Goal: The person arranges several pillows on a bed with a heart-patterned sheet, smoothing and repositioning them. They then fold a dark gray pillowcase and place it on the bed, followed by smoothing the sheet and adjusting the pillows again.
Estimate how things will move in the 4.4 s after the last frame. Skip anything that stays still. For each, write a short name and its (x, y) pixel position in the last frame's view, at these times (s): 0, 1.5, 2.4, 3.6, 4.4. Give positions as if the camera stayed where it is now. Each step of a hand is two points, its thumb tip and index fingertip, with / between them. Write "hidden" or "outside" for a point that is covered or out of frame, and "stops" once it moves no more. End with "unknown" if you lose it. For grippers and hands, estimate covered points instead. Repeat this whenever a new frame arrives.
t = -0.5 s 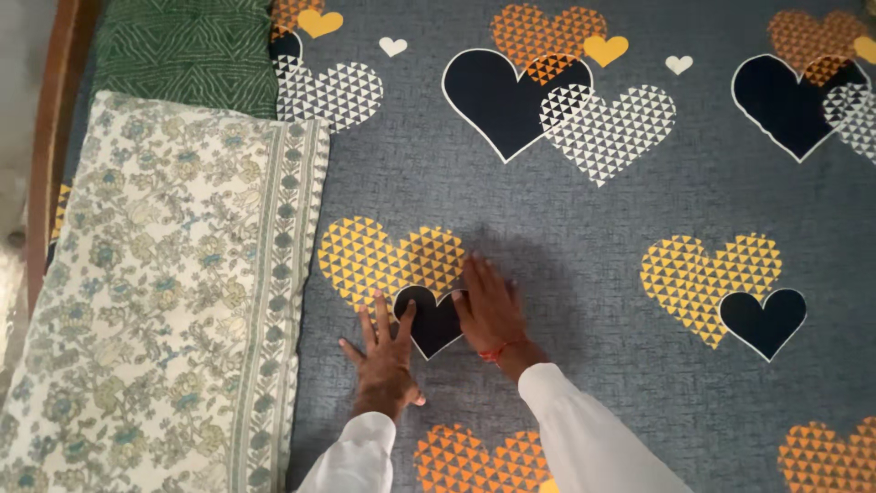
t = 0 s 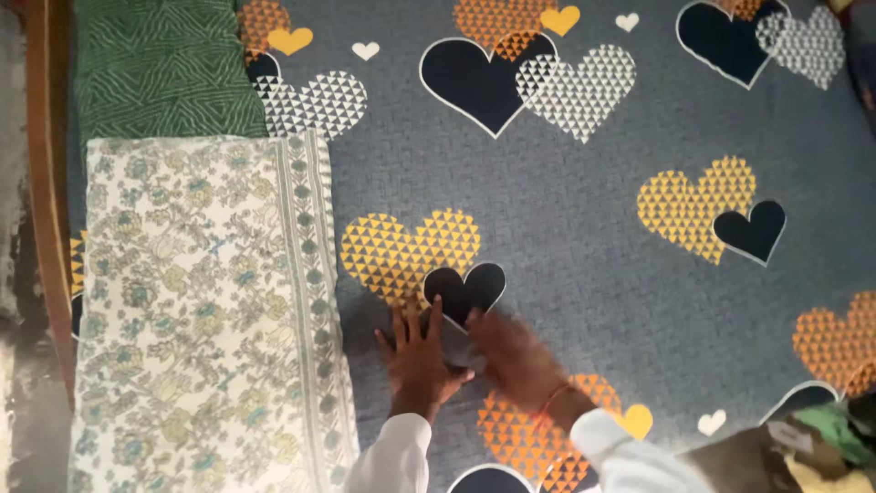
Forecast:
left hand: (472, 371)/(435, 293) outside/(606, 466) unknown
right hand: (490, 358)/(484, 311) outside unknown

